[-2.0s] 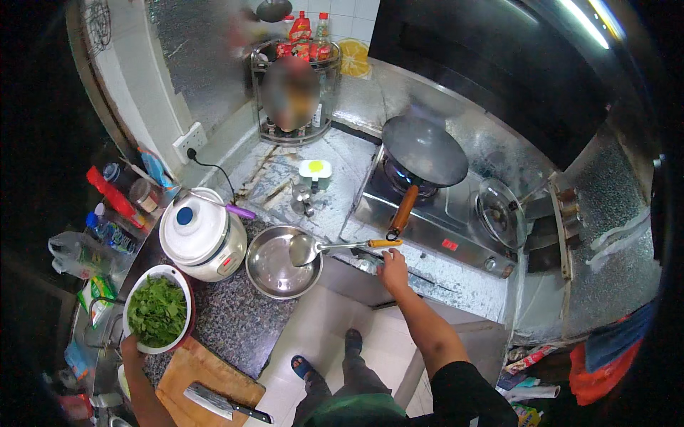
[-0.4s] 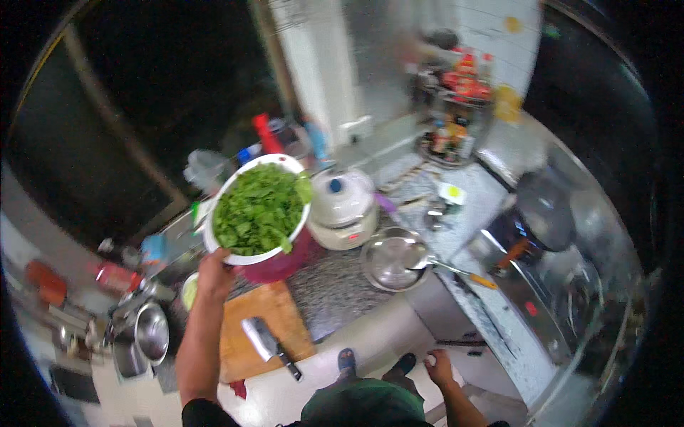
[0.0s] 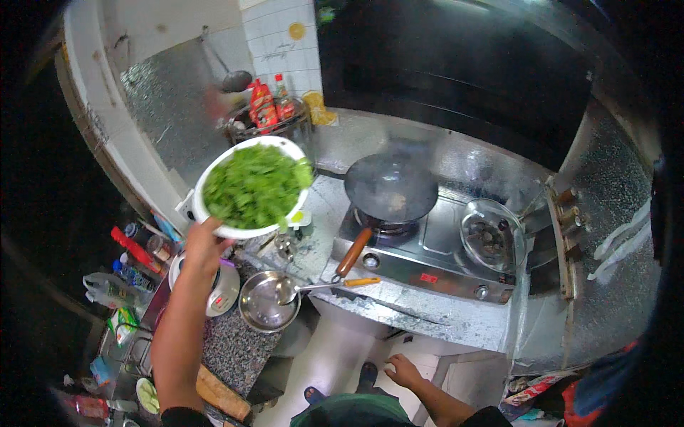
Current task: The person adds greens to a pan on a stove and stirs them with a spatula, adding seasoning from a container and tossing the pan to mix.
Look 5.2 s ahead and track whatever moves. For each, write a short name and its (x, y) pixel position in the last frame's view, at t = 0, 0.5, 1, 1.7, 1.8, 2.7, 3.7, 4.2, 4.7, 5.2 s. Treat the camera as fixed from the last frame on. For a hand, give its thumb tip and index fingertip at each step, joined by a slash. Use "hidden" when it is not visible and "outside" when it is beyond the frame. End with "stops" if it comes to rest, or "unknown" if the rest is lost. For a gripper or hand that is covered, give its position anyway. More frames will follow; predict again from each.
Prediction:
white plastic colander: (252, 187) (369, 153) (351, 139) (290, 204) (290, 215) (256, 284) (248, 307) (181, 413) (174, 422) (161, 408)
chopped leafy greens: (254, 187) (384, 176) (391, 196) stops
left hand: (216, 223)/(220, 217) (362, 166)/(358, 162) (331, 149)/(325, 145) (261, 237)/(260, 229) (256, 255)/(254, 246) (241, 328)/(240, 322) (246, 353)/(245, 349) outside outside outside
right hand: (384, 372)/(386, 364) (415, 384)/(418, 379) (407, 384)/(409, 377) (382, 257)/(381, 237) (343, 232)/(336, 214) (313, 252)/(304, 239) (316, 244)/(311, 229) (197, 337)/(192, 329) (193, 331)/(192, 330) (195, 331)/(193, 328)

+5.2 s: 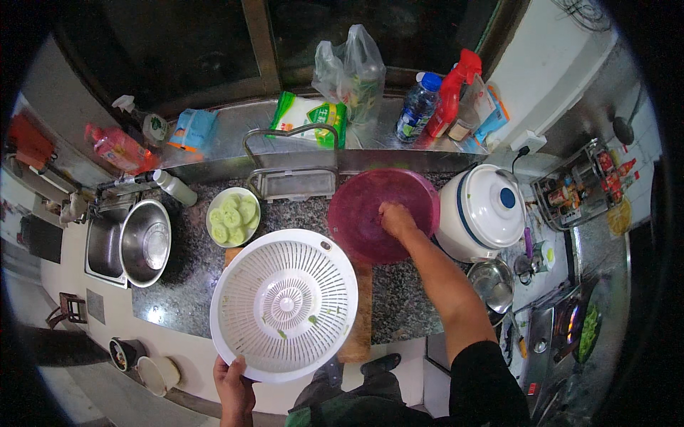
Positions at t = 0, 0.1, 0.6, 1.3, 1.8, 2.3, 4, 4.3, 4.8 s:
white plastic colander: (284, 305) (287, 304) (312, 282) (406, 210) (399, 213) stops
metal spatula with yellow handle: (514, 322) (514, 322) (514, 322) (514, 322) (514, 322) (514, 322) outside (591, 372) (590, 362)
left hand: (240, 358)/(238, 345) (242, 358)/(240, 345) (253, 335)/(251, 321) (328, 212)/(325, 208) (347, 215)/(347, 203) (364, 229)/(357, 229) (575, 338)/(577, 320) (548, 368)/(545, 363) (543, 371)/(541, 366)
right hand: (385, 221)/(384, 212) (388, 216)/(388, 210) (387, 219)/(389, 217) (603, 337)/(607, 335) (511, 330)/(516, 327) (493, 364)/(494, 361) outside (568, 391)/(573, 385) (572, 379)/(576, 373)

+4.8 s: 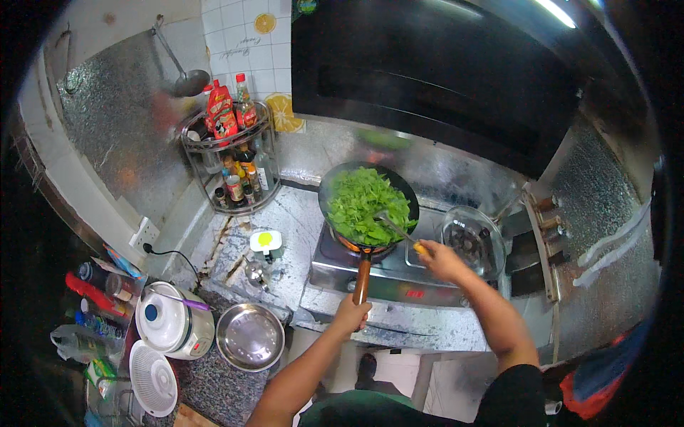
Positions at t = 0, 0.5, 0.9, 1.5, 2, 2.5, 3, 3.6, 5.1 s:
metal spatula with yellow handle: (404, 234) (437, 197) (406, 190) (420, 249) (442, 198) (418, 198) (430, 198) (419, 212) (395, 221)
left hand: (372, 305)/(366, 304) (374, 305)/(368, 304) (376, 305)/(370, 304) (374, 304)/(367, 305) (376, 304)/(370, 304) (374, 286)/(358, 278) (360, 211)/(358, 206) (377, 300)/(374, 301) (378, 300)/(374, 300)
right hand: (424, 253)/(424, 240) (460, 217)/(454, 216) (425, 194)/(419, 195) (460, 276)/(451, 260) (465, 216)/(462, 211) (432, 210)/(428, 213) (439, 214)/(436, 216) (429, 225)/(421, 209) (416, 241)/(414, 230)

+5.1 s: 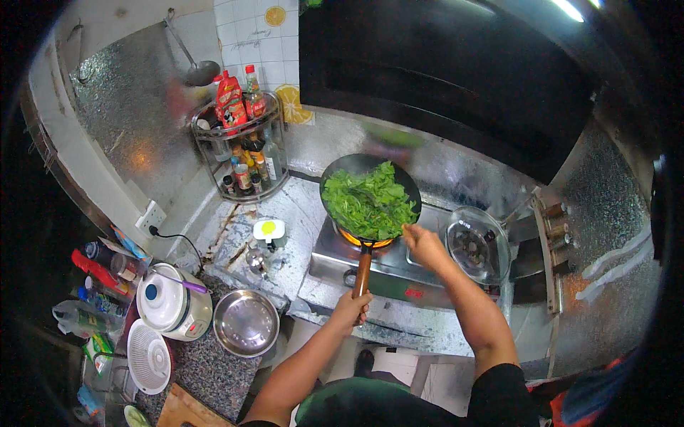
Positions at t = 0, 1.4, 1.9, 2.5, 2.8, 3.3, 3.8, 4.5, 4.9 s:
metal spatula with yellow handle: (392, 217) (411, 189) (416, 230) (425, 217) (429, 194) (406, 209) (410, 224) (400, 197) (405, 233)
right hand: (414, 239)/(413, 228) (433, 197)/(430, 198) (457, 256)/(445, 240) (453, 234)/(451, 223) (446, 201)/(444, 204) (434, 229)/(423, 212) (435, 251)/(431, 233) (426, 204)/(423, 208) (444, 268)/(433, 249)

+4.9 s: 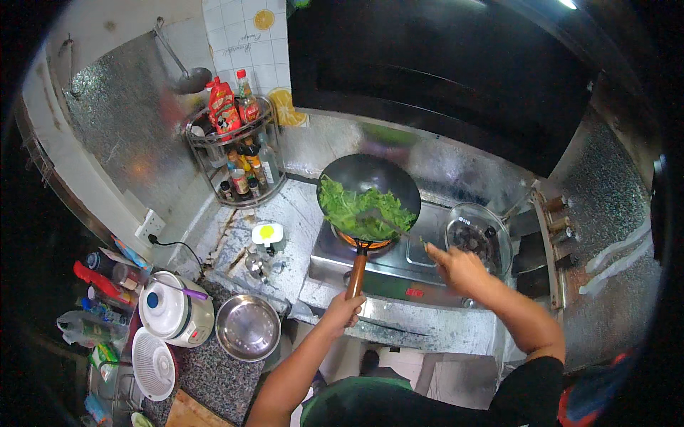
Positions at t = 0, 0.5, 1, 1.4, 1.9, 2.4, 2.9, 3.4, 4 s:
chopped leafy greens: (364, 210) (364, 200) (371, 198) (370, 197) (365, 201) (366, 199) (364, 203) (368, 202) (361, 201)
metal spatula with yellow handle: (404, 233) (413, 212) (396, 218) (392, 220) (413, 224) (405, 205) (417, 239) (404, 240) (412, 210)
right hand: (445, 267)/(433, 248) (435, 235)/(433, 223) (420, 254)/(415, 239) (408, 240)/(407, 228) (444, 255)/(436, 240) (429, 233)/(422, 220) (442, 265)/(437, 247) (424, 264)/(422, 249) (439, 239)/(432, 223)

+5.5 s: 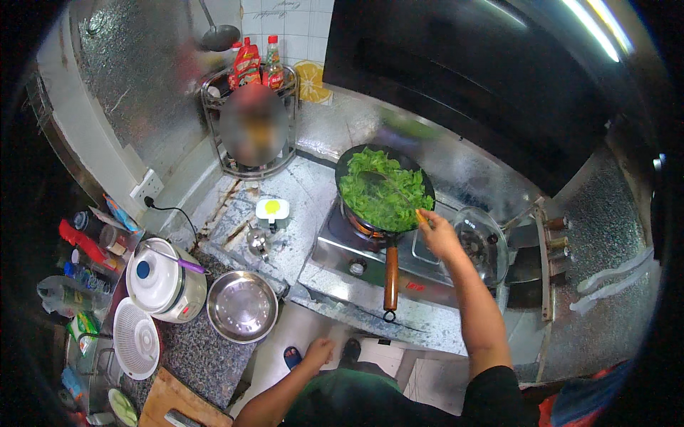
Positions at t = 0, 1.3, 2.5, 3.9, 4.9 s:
metal spatula with yellow handle: (402, 199) (446, 221) (465, 202) (460, 208) (443, 189)
left hand: (336, 342)/(333, 348) (402, 289)/(398, 293) (396, 299)/(390, 304) (387, 291)/(380, 293) (386, 294)/(380, 297)
right hand: (423, 226)/(425, 213) (480, 258)/(473, 244) (492, 222)/(486, 217) (483, 229)/(473, 223) (451, 144)/(453, 159)

